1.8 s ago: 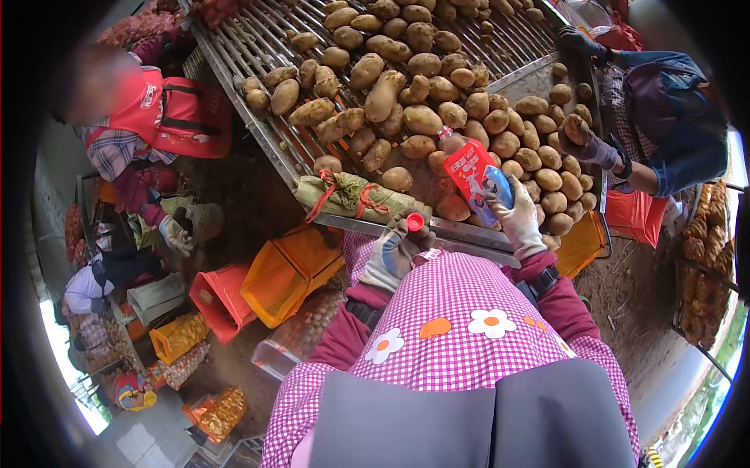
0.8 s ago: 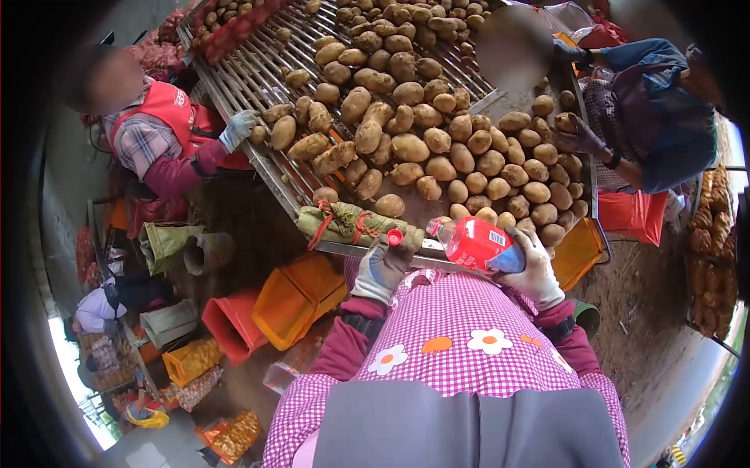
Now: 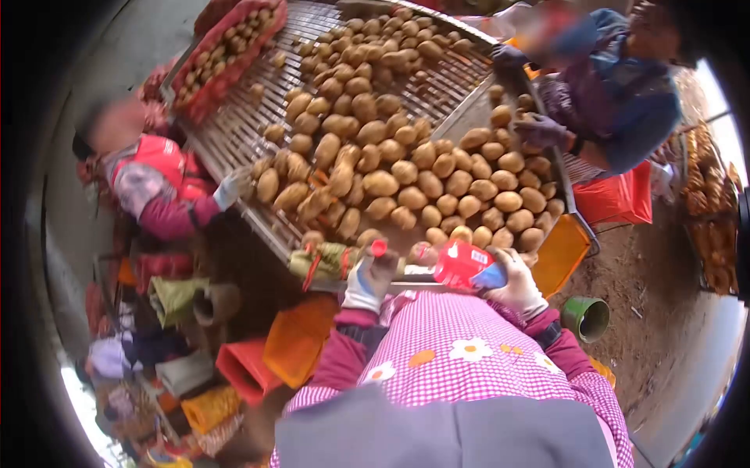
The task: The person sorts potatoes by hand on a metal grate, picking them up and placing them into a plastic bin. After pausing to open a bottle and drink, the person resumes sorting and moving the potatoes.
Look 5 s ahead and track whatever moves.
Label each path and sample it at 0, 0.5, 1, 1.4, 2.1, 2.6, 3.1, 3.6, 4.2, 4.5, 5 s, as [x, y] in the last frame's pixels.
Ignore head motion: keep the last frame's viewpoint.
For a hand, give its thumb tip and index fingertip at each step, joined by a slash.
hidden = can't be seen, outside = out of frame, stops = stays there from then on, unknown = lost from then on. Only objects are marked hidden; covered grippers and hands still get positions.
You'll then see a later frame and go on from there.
plastic bottle with red and blue label: [462, 266] [436, 263] [436, 259] [436, 257] [436, 256] [434, 260] [438, 261] [442, 264] [450, 267] stops
red bottle cap: [379, 248] [382, 252] [384, 252] [384, 252] [382, 253] [383, 255] [385, 255] [389, 257] [394, 250] stops
left hand: [365, 252]/[377, 243] [371, 257]/[374, 246] [371, 256]/[376, 247] [372, 259]/[378, 249] [370, 258]/[376, 250] [371, 257]/[377, 249] [378, 253]/[383, 243] [386, 252]/[388, 248] [393, 257]/[393, 237] [391, 248]/[394, 235] [383, 230]/[386, 219]
right hand: [479, 293]/[489, 250] [460, 290]/[464, 241] [461, 284]/[463, 237] [462, 282]/[464, 237] [461, 281]/[462, 235] [460, 285]/[460, 239] [463, 289]/[463, 239] [470, 292]/[468, 239] [482, 293]/[470, 247] [476, 289]/[469, 246] [474, 283]/[463, 255]

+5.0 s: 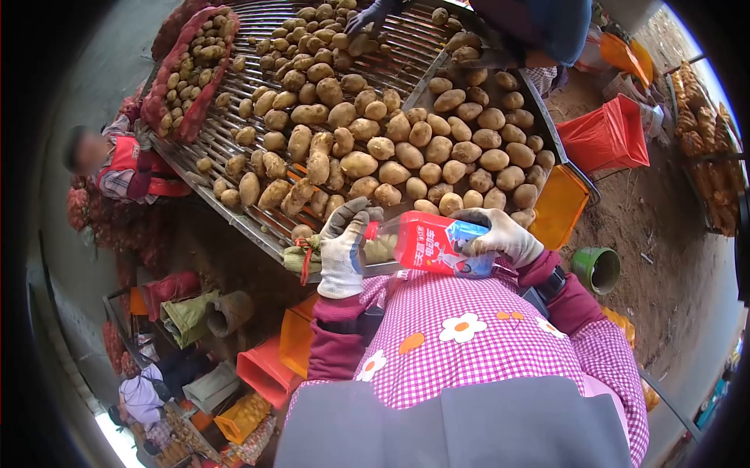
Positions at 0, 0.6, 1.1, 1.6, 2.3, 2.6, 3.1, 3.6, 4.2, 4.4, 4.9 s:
plastic bottle with red and blue label: [434, 243] [435, 245] [433, 245] [433, 240] [439, 239] [438, 231] [443, 222] [453, 211] [466, 213] [479, 225] [510, 229]
red bottle cap: [371, 230] [369, 231] [370, 237] [364, 236] [371, 240] [368, 234] [367, 218] [375, 216] [390, 219] hidden hidden
left hand: [360, 213]/[363, 202] [364, 218]/[370, 217] [363, 221]/[369, 220] [361, 220]/[368, 220] [368, 232]/[370, 217] [362, 226]/[370, 219] [365, 217]/[368, 204] [375, 221]/[374, 202] [394, 213]/[395, 202] [427, 227]/[427, 205] [462, 195]/[461, 191]
right hand: [465, 253]/[451, 224] [460, 232]/[449, 231] [471, 211]/[451, 217] [482, 220]/[455, 222] [485, 244]/[476, 200] [476, 264]/[481, 189] [479, 249]/[491, 188] [506, 220]/[511, 168] [510, 219]/[506, 182] [522, 217]/[499, 211] [539, 245]/[535, 218]

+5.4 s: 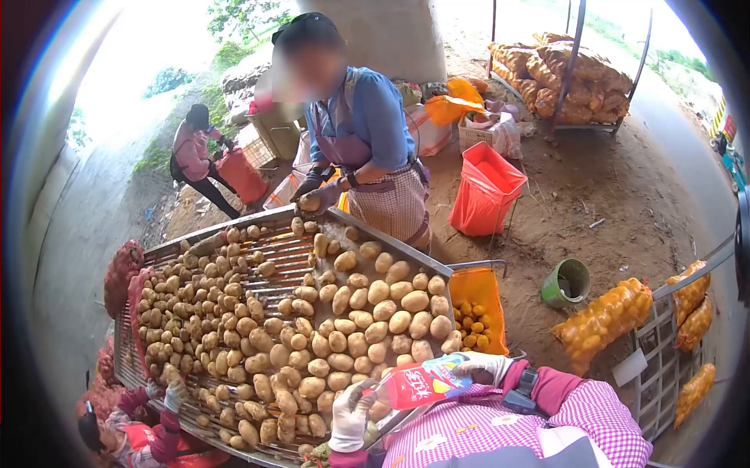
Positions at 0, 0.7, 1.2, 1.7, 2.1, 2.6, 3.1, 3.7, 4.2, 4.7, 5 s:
plastic bottle with red and blue label: [422, 383] [492, 319] [589, 277] hidden hidden hidden hidden hidden hidden hidden hidden
left hand: [373, 393]/[372, 382] [360, 401]/[349, 394] [352, 421]/[340, 416] [355, 420]/[340, 414] [353, 420]/[330, 414] [349, 425]/[327, 423] stops
right hand: [452, 369]/[437, 367] [524, 334]/[509, 330] [592, 303]/[585, 313] [508, 297]/[511, 291] [397, 397]/[370, 378] [385, 329]/[384, 298] [400, 337]/[385, 312] [394, 366]/[384, 355] [354, 379]/[339, 353] [312, 409]/[295, 382] [326, 375]/[315, 354]

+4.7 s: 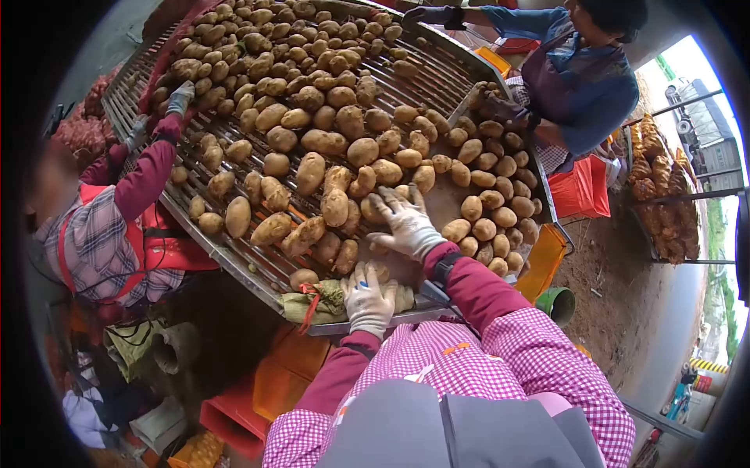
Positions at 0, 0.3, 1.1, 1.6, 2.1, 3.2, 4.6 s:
long knobby potato: [335, 197] [335, 197] [337, 195] [384, 221] [364, 225] hidden hidden
rough elongated potato: [304, 236] [304, 236] [304, 236] [304, 236] [310, 232] [380, 200] [368, 259]
oblong potato: [273, 229] [273, 229] [273, 229] [273, 229] [271, 225] hidden [336, 256]
left hand: [393, 285]/[369, 263] [395, 284]/[369, 261] [362, 223]/[333, 206] [380, 221]/[354, 208] [322, 249]/[296, 239] [410, 214]/[367, 207] [388, 276]/[353, 272]
right hand: [373, 235]/[377, 193] [422, 211]/[434, 181] [447, 227]/[442, 202] [447, 226]/[444, 201] [449, 226]/[446, 201] [463, 224]/[462, 206] [552, 118]/[606, 96]

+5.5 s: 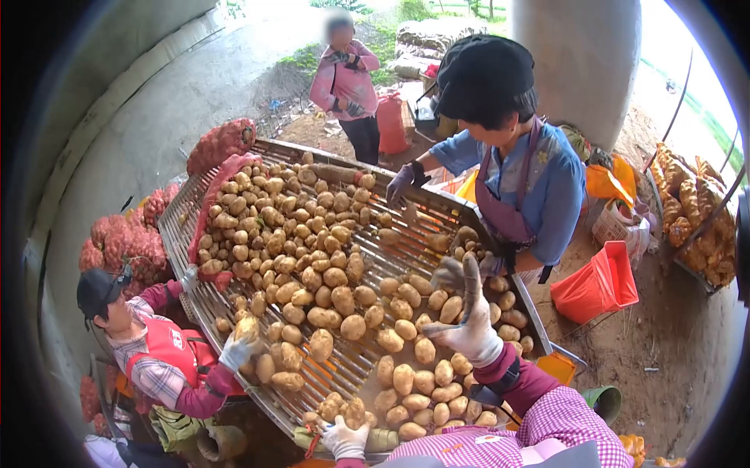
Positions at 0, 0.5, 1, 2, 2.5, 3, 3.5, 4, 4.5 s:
rough elongated potato: [354, 412] [355, 412] [355, 412] [354, 412] [353, 412] [344, 417] outside outside hidden
oblong potato: [332, 406] [331, 407] [331, 407] [330, 407] [328, 407] [320, 416] outside outside hidden
left hand: [370, 425]/[341, 420] [371, 424]/[341, 419] [371, 424]/[341, 419] [371, 423]/[341, 418] [369, 424]/[341, 417] [358, 429]/[336, 421] outside outside outside
right hand: [419, 330]/[469, 253] [414, 344]/[464, 269] [447, 336]/[504, 259] [425, 410]/[415, 387] [423, 406]/[413, 385] [422, 408]/[409, 389] [358, 442]/[341, 423] [361, 467]/[331, 458] outside/[329, 457]

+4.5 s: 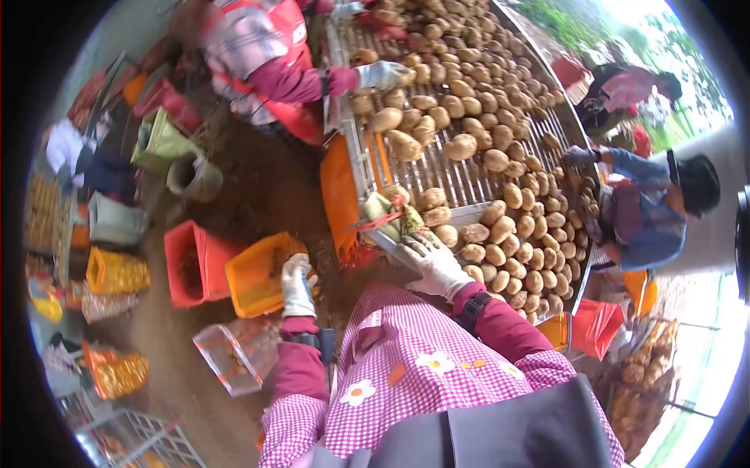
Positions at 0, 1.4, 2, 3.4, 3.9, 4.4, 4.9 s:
smooth oval potato: hidden [431, 127] [475, 189] hidden hidden hidden [306, 286]
small round potato: hidden [423, 115] [464, 171] [259, 272] hidden hidden hidden
left hand: [300, 258]/[300, 254] [444, 135]/[412, 128] [479, 202]/[468, 181] [288, 288]/[268, 280] [305, 301]/[304, 298] [304, 304]/[301, 298] [284, 282]/[310, 272]
right hand: [412, 284]/[403, 244] [526, 300]/[530, 287] [530, 297]/[536, 283] [458, 213]/[468, 186] [459, 218]/[471, 191] [465, 216]/[473, 189] [325, 294]/[312, 262]

